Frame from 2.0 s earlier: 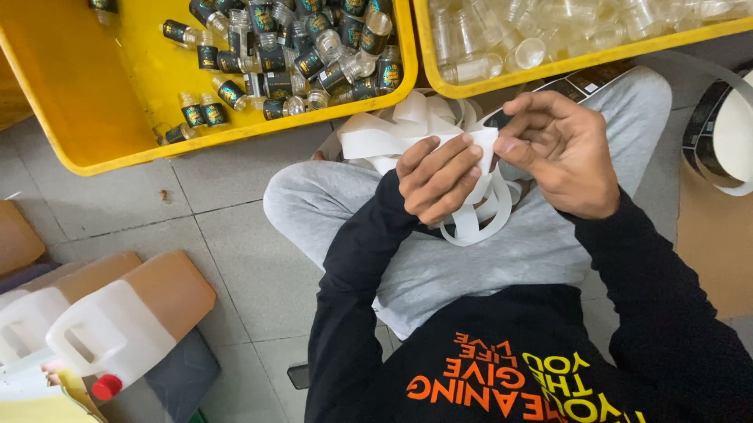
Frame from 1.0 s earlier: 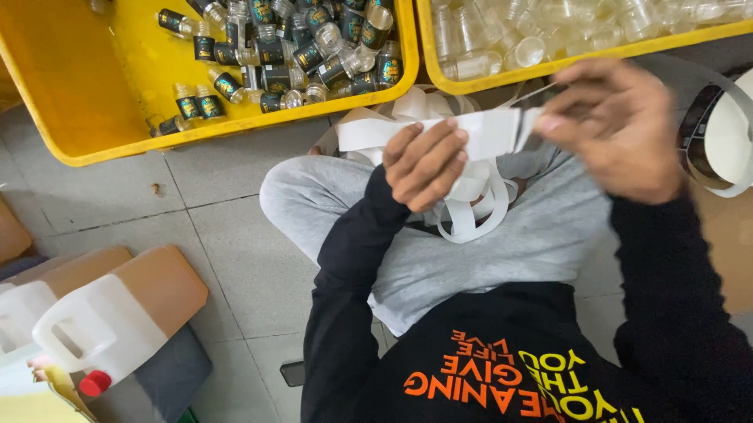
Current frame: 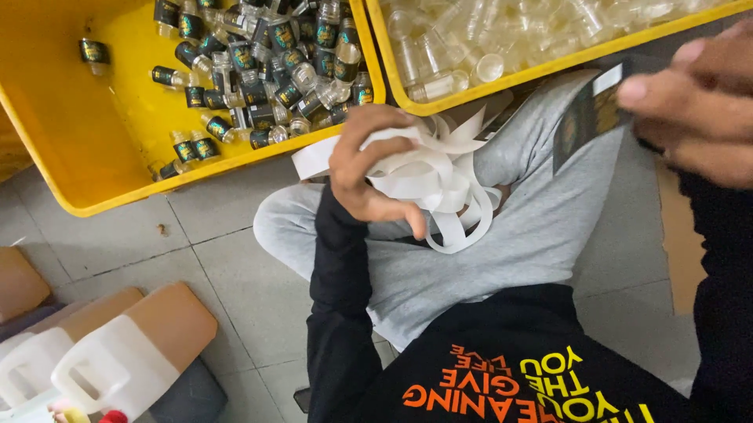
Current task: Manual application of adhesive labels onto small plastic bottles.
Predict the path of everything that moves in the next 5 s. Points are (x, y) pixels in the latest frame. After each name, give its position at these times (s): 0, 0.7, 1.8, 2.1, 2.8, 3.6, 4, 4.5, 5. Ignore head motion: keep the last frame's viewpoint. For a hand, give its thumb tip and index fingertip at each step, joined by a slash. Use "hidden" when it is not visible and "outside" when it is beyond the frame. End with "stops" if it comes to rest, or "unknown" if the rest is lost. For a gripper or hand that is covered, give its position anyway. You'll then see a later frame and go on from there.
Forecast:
black printed adhesive label: (591, 114) (453, 153) (360, 112) (380, 118) (420, 171) (416, 178) (400, 168) (409, 179) (407, 181)
small clear plastic bottle: hidden hidden hidden (464, 44) (453, 97) (453, 110) (451, 114) (455, 118) (452, 120)
left hand: (439, 234)/(416, 143) (459, 188)/(439, 135) (372, 154)/(342, 105) (392, 155)/(367, 109) (436, 196)/(409, 149) (431, 206)/(406, 158) (419, 199)/(387, 151) (424, 209)/(397, 162) (421, 211)/(394, 160)
right hand: (637, 109)/(645, 135) (501, 163)/(519, 165) (471, 52)/(494, 29) (492, 92)/(466, 30) (473, 146)/(435, 66) (465, 152)/(443, 62) (476, 152)/(452, 75) (483, 153)/(438, 81) (468, 172)/(435, 87)

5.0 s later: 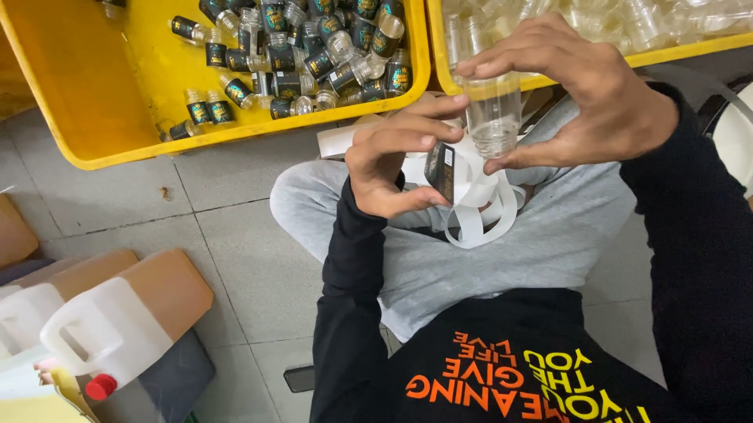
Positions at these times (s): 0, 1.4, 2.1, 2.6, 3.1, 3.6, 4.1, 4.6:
black printed adhesive label: (441, 170) (447, 149) (451, 147) (451, 147) (451, 146) (467, 152) (458, 166) (455, 149)
small clear plastic bottle: (493, 112) (502, 135) (500, 138) (498, 138) (499, 139) (487, 145) (478, 158) (474, 148)
left hand: (450, 204)/(434, 147) (460, 168)/(454, 146) (461, 168)/(456, 146) (459, 167)/(457, 145) (460, 167)/(457, 144) (481, 191)/(455, 137) (460, 156)/(430, 135) (465, 161)/(441, 117)
right hand: (499, 169)/(482, 74) (505, 190)/(474, 109) (502, 193)/(471, 116) (500, 193)/(467, 117) (501, 195)/(468, 119) (498, 202)/(459, 125) (497, 200)/(449, 133) (501, 191)/(446, 109)

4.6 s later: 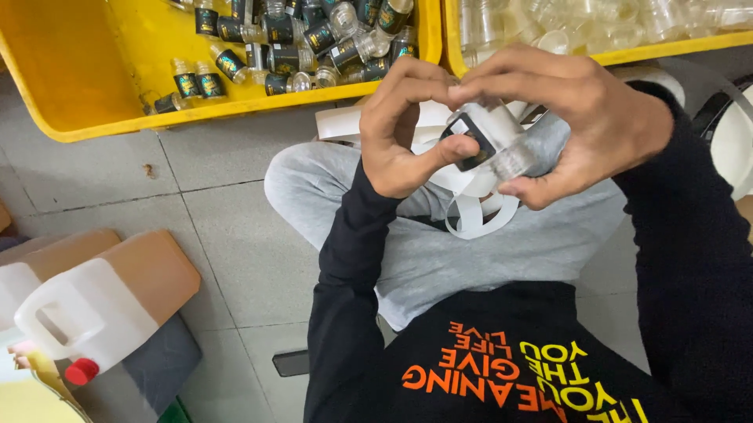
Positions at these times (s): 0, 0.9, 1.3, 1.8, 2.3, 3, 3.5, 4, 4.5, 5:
black printed adhesive label: (468, 139) (453, 107) (450, 113) (454, 110) (458, 109) (456, 105) (396, 50) hidden hidden hidden
small clear plastic bottle: (488, 139) (470, 104) (464, 107) (465, 108) (468, 109) (465, 102) (402, 47) hidden hidden hidden
long white label backing strip: (461, 180) (461, 180) (461, 180) (461, 180) (461, 180) (461, 180) (461, 180) (461, 180) (461, 180) (471, 137)
left hand: (478, 153)/(456, 104) (478, 137)/(449, 77) (467, 136)/(451, 76) (475, 143)/(453, 81) (478, 144)/(460, 101) (482, 130)/(457, 83) (429, 82)/(383, 31) (366, 40)/(288, 4) (473, 108)/(454, 109) (491, 132)/(482, 114)
right hand: (511, 185)/(461, 96) (506, 112)/(527, 64) (482, 132)/(508, 71) (493, 119)/(515, 80) (493, 116)/(505, 86) (489, 63)/(512, 110) (552, 49)/(535, 93) (579, 91)/(587, 97) (585, 93)/(593, 95) (542, 109)/(555, 98)

